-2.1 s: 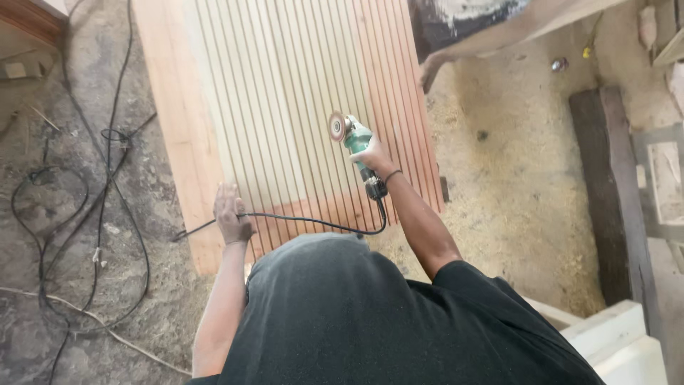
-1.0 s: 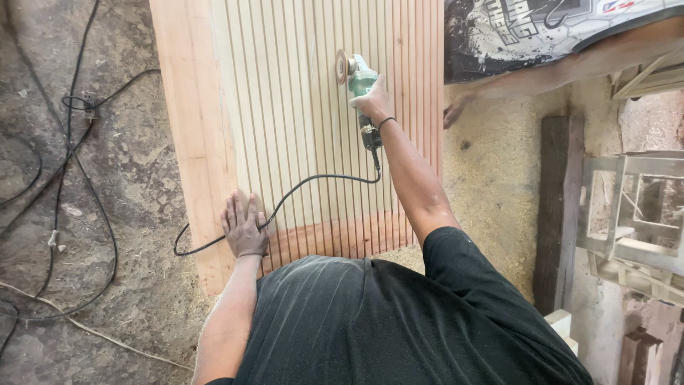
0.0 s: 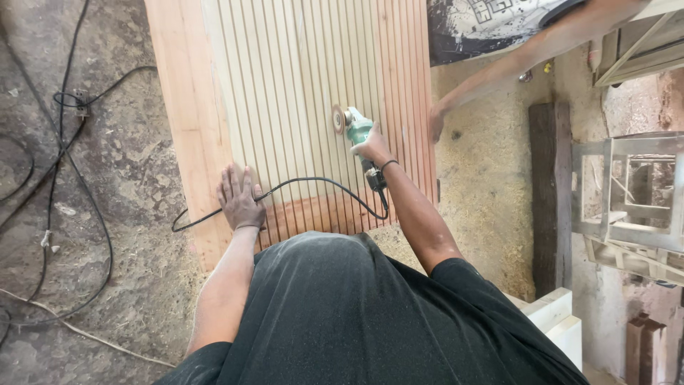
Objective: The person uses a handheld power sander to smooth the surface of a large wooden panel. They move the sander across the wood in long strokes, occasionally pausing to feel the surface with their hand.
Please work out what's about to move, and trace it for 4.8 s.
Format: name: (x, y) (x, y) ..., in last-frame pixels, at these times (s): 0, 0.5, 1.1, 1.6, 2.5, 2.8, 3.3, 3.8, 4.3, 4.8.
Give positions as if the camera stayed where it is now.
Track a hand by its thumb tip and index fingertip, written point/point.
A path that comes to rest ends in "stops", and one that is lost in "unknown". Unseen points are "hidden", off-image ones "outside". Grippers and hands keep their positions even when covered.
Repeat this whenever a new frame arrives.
green handheld power sander: (360, 137) (365, 176) (371, 226) (378, 256) (355, 86) (347, 40) (342, 27) (343, 29) (345, 69) (350, 126)
left hand: (257, 185)/(247, 167) (263, 191)/(256, 173) (279, 221)/(274, 201) (281, 229)/(275, 205) (265, 168)/(267, 150) (264, 168)/(266, 150) (264, 169)/(267, 151) (265, 168)/(266, 151) (264, 166)/(266, 149) (267, 181)/(267, 162)
right hand: (353, 150)/(374, 125) (360, 191)/(381, 165) (365, 241)/(383, 213) (374, 270)/(387, 240) (345, 100)/(359, 76) (337, 51)/(354, 26) (333, 39)/(351, 16) (333, 41)/(351, 15) (338, 79)/(356, 54) (343, 140)/(365, 110)

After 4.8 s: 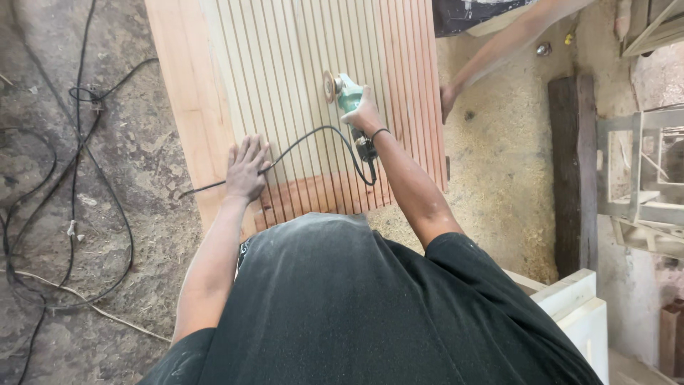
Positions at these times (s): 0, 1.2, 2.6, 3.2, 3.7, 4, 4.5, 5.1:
green handheld power sander: (351, 106) (370, 220) outside outside (332, 42) (340, 84) (347, 145) (359, 205)
left hand: (268, 164)/(268, 145) (270, 224)/(269, 204) (223, 142)/(213, 127) (224, 143)/(214, 127) (223, 143)/(213, 126) (224, 147)/(213, 130) (227, 170)/(220, 152) (242, 183)/(234, 164)
right hand: (344, 120)/(366, 88) (364, 235)/(379, 202) (319, 15)/outside (318, 9)/outside (324, 55)/(342, 26) (332, 97)/(350, 65) (342, 162)/(357, 134) (354, 222)/(371, 187)

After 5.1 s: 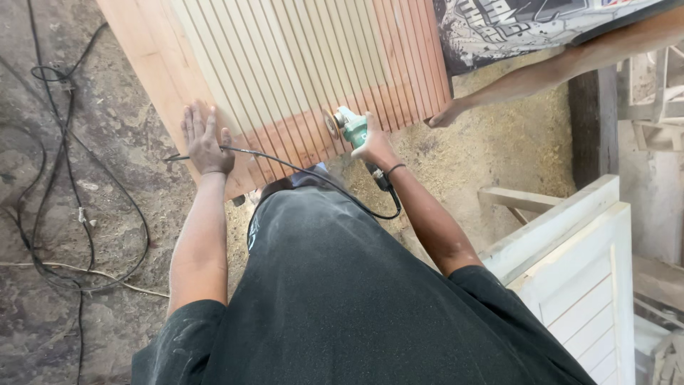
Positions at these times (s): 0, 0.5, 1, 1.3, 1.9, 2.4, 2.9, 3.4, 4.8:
green handheld power sander: (357, 135) (371, 163) (338, 63) outside outside outside outside (320, 58) (367, 170)
left hand: (225, 127)/(213, 108) (245, 149)/(235, 127) (206, 105)/(196, 88) (203, 99)/(192, 82) (207, 100)/(194, 83) (206, 98)/(193, 81) (206, 97)/(189, 78) (195, 109)/(182, 90) (233, 167)/(222, 146)
right hand: (355, 154)/(368, 113) (366, 181)/(377, 146) (330, 80)/(346, 46) outside outside outside outside (317, 75)/(331, 34) (362, 185)/(367, 152)

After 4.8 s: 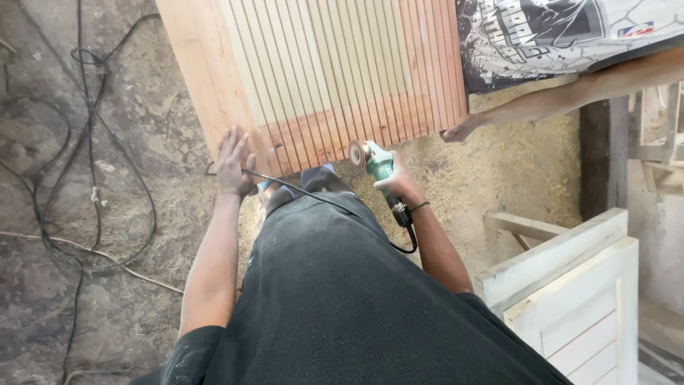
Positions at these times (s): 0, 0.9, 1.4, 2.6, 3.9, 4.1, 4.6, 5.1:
green handheld power sander: (382, 171) (380, 98) outside (364, 0) (407, 158) (414, 132) outside outside
left hand: (254, 154)/(246, 133) (249, 129)/(240, 115) (235, 75)/(215, 53) (234, 76)/(213, 52) (289, 148)/(278, 108) (287, 157)/(276, 111) (251, 22)/outside (249, 17)/outside
right hand: (375, 185)/(383, 154) (373, 108)/(385, 77) (360, 9)/outside (358, 18)/outside (398, 172)/(413, 139) (402, 139)/(417, 112) (391, 7)/outside outside

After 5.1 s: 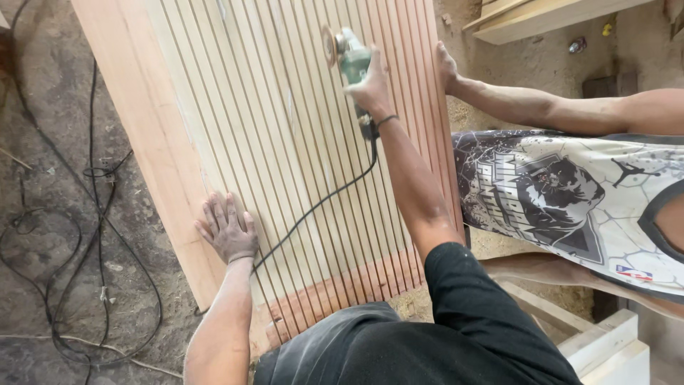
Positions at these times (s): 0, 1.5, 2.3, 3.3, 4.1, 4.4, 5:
green handheld power sander: (356, 71) (368, 114) (385, 195) (401, 276) (418, 332) (427, 327) (413, 255)
left hand: (248, 213)/(229, 193) (246, 213)/(229, 193) (252, 220)/(233, 196) (338, 288)/(325, 255) (342, 306)/(330, 272) (340, 309)/(333, 278) (329, 296)/(326, 269)
right hand: (345, 86)/(371, 39) (361, 133)/(382, 91) (379, 216)/(399, 174) (399, 294)/(415, 254) (418, 357)/(426, 312) (418, 343)/(430, 312) (406, 268)/(418, 247)

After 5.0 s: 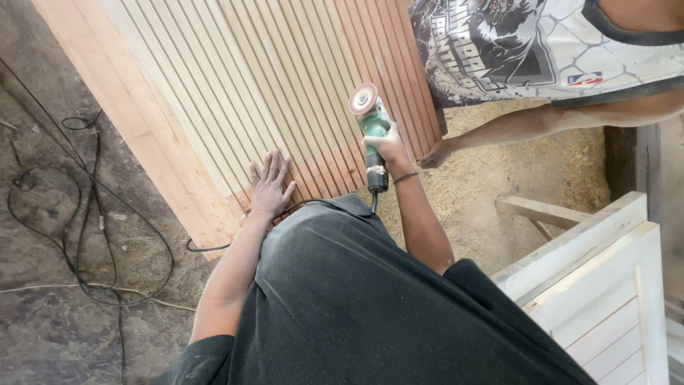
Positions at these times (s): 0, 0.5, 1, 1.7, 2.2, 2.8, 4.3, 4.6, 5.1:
green handheld power sander: (373, 130) (335, 139) (327, 71) outside outside (298, 3) (372, 186) (381, 203) (344, 104)
left hand: (296, 185)/(288, 158) (273, 189)/(260, 166) (229, 152)/(208, 133) (224, 150)/(204, 131) (224, 148)/(203, 128) (221, 150)/(200, 129) (237, 161)/(206, 132) (234, 163)/(206, 139) (174, 146)/(144, 144)
right hand: (365, 143)/(379, 125) (325, 151)/(335, 130) (318, 86)/(330, 55) outside outside (294, 23)/outside (373, 207)/(382, 166) (379, 220)/(384, 184) (336, 121)/(348, 87)

